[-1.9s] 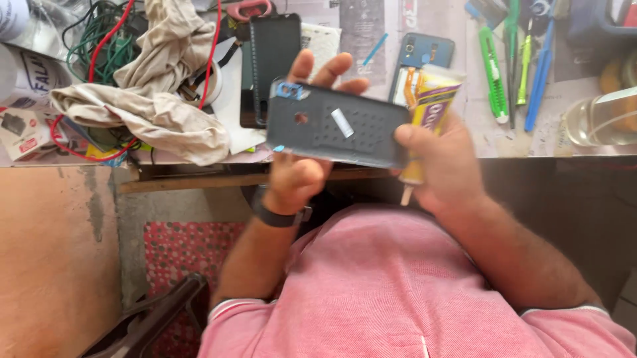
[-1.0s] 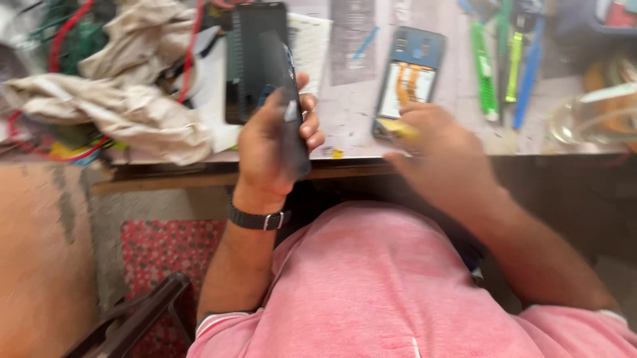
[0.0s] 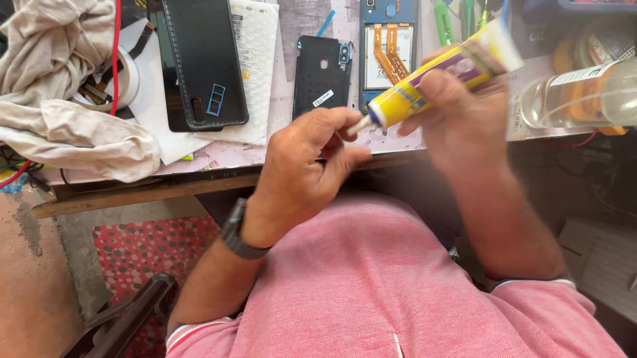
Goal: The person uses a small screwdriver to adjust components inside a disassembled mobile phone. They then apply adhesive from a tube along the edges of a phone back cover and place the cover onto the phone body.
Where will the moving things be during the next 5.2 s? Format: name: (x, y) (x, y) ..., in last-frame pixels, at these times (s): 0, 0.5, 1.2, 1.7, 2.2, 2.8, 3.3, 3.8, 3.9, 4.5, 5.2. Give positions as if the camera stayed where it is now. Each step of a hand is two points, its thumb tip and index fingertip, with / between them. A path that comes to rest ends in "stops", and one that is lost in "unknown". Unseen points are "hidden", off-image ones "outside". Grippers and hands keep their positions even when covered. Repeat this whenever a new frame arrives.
phone back cover, blue outside and black inside: (321, 92) (321, 92) (321, 92) (330, 90) (313, 113) (302, 126) (313, 137) (332, 160) (332, 161) (323, 164) (322, 159)
yellow adhesive tube: (443, 76) (469, 149) (551, 183) (517, 154) (456, 143) (379, 162) (389, 167) (404, 210) (407, 212) (408, 212) (415, 213)
small white tube cap: (358, 126) (395, 115) (442, 102) (449, 109) stops
left hand: (361, 139)/(347, 109) (398, 138)/(377, 148) (440, 102)/(438, 97) (340, 111)/(287, 61) (291, 124)/(326, 94) (271, 105)/(322, 107) (281, 115)/(337, 120) (295, 135)/(355, 142) (293, 138)/(352, 147) (276, 144)/(341, 139) (272, 146)/(340, 129)
right hand: (434, 77)/(435, 63) (453, 151)/(463, 131) (534, 175)/(550, 165) (486, 148)/(522, 137) (437, 155)/(452, 125) (360, 171)/(376, 144) (371, 174)/(385, 155) (381, 216)/(394, 191) (383, 214)/(396, 194) (382, 212)/(398, 193) (387, 215)/(404, 194)

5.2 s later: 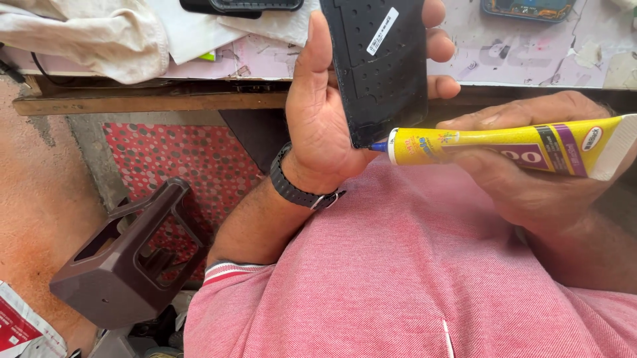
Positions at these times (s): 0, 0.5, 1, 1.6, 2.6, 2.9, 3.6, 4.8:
phone back cover, blue outside and black inside: (378, 48) (372, 44) (367, 38) (359, 28) (346, 16) (354, 15) (348, 12) outside
yellow adhesive tube: (508, 147) (507, 148) (524, 139) (517, 139) (533, 125) (533, 128) (551, 108) (559, 101)
left hand: (304, 21)/(413, 1) (293, 27)/outside (287, 25)/outside (284, 24)/outside (274, 27)/outside (278, 28)/outside (275, 29)/outside (278, 33)/outside
right hand: (459, 146)/(498, 116) (452, 145)/(493, 116) (463, 135)/(512, 113) (460, 135)/(494, 121) (481, 120)/(528, 97) (484, 119)/(531, 96) (503, 103)/(542, 89) (513, 90)/(555, 73)

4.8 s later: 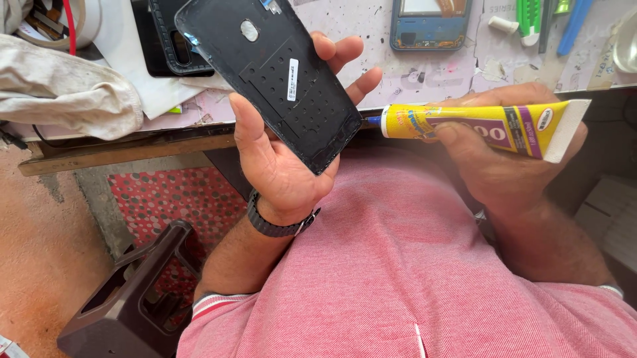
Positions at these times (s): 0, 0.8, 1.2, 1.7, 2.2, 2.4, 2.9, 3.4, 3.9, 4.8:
phone back cover, blue outside and black inside: (271, 78) (269, 74) (269, 73) (282, 76) (281, 76) (286, 77) (285, 80) (290, 83) stops
yellow adhesive tube: (480, 126) (476, 126) (471, 130) (467, 114) (466, 126) (465, 114) (462, 119) (460, 101) (463, 103) (460, 83)
right hand: (442, 120)/(472, 103) (434, 119)/(471, 102) (432, 126)/(466, 106) (427, 110)/(459, 92) (427, 123)/(457, 105) (424, 112)/(456, 93) (419, 114)/(445, 99) (419, 100)/(455, 77) (421, 101)/(455, 77) (419, 86)/(456, 55)

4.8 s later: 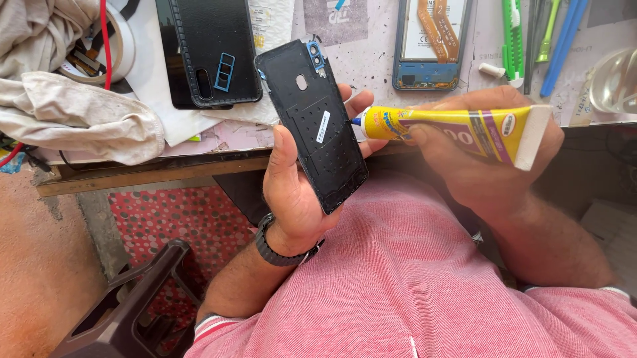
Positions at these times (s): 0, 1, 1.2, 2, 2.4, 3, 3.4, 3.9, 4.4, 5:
phone back cover, blue outside and black inside: (312, 125) (318, 131) (316, 131) (320, 137) (323, 138) (324, 140) (326, 143) (326, 146) stops
yellow adhesive tube: (454, 129) (454, 127) (453, 132) (455, 111) (456, 102) (457, 91) (459, 83) (465, 81) (466, 68) (464, 66)
left hand: (270, 131)/(334, 93) (277, 134)/(331, 93) (277, 132)/(334, 96) (278, 135)/(334, 95) (282, 136)/(336, 96) (282, 136)/(336, 96) (286, 137)/(342, 100) (288, 141)/(342, 102) (289, 139)/(344, 101) (289, 140)/(347, 105)
right hand: (418, 129)/(450, 105) (416, 124)/(449, 102) (418, 132)/(448, 111) (416, 111)/(445, 92) (417, 104)/(450, 85) (419, 90)/(452, 70) (422, 84)/(456, 68) (428, 81)/(462, 65) (426, 67)/(460, 57) (424, 63)/(462, 51)

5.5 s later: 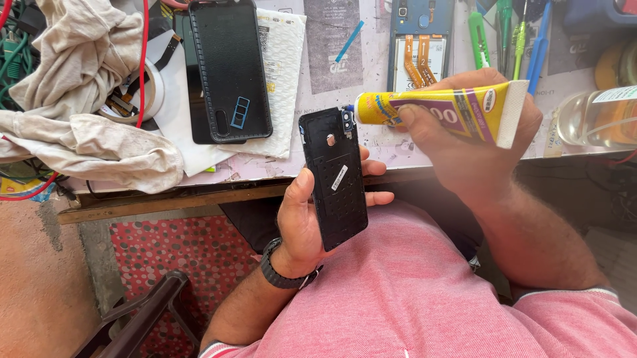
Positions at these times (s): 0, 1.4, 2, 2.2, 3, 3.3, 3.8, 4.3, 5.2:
yellow adhesive tube: (441, 110) (455, 109) (439, 114) (440, 114) (430, 116) (427, 116) (448, 110) (427, 118) (418, 121)
left hand: (300, 171)/(349, 141) (304, 172)/(350, 141) (307, 172)/(353, 142) (307, 171)/(352, 141) (306, 169)/(353, 140) (306, 169)/(354, 140) (305, 169)/(354, 140) (308, 168)/(361, 144) (304, 169)/(357, 146)
right hand: (409, 111)/(437, 99) (425, 108)/(454, 96) (407, 112)/(436, 96) (405, 111)/(435, 95) (397, 115)/(425, 99) (393, 115)/(422, 99) (414, 108)/(448, 98) (392, 118)/(421, 103) (382, 120)/(410, 106)

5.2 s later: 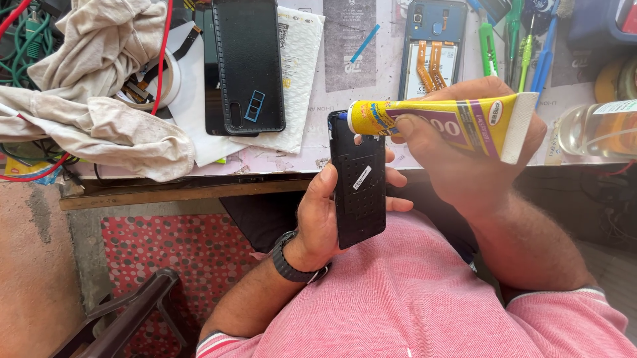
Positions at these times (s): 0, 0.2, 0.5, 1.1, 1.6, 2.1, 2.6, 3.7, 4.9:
yellow adhesive tube: (442, 121) (446, 120) (440, 122) (443, 130) (444, 127) (448, 132) (449, 133) (425, 176) (405, 136)
left hand: (325, 162)/(376, 143) (326, 164)/(374, 141) (326, 165)/(375, 142) (327, 165)/(381, 150) (326, 164)/(380, 148) (328, 166)/(386, 151) (327, 165)/(387, 158) (330, 163)/(377, 145) (337, 168)/(377, 143)
right hand: (407, 118)/(436, 106) (410, 116)/(442, 103) (405, 120)/(435, 106) (404, 128)/(434, 112) (406, 127)/(435, 110) (409, 129)/(437, 113) (412, 134)/(436, 118) (409, 190)/(395, 174) (362, 148)/(375, 133)

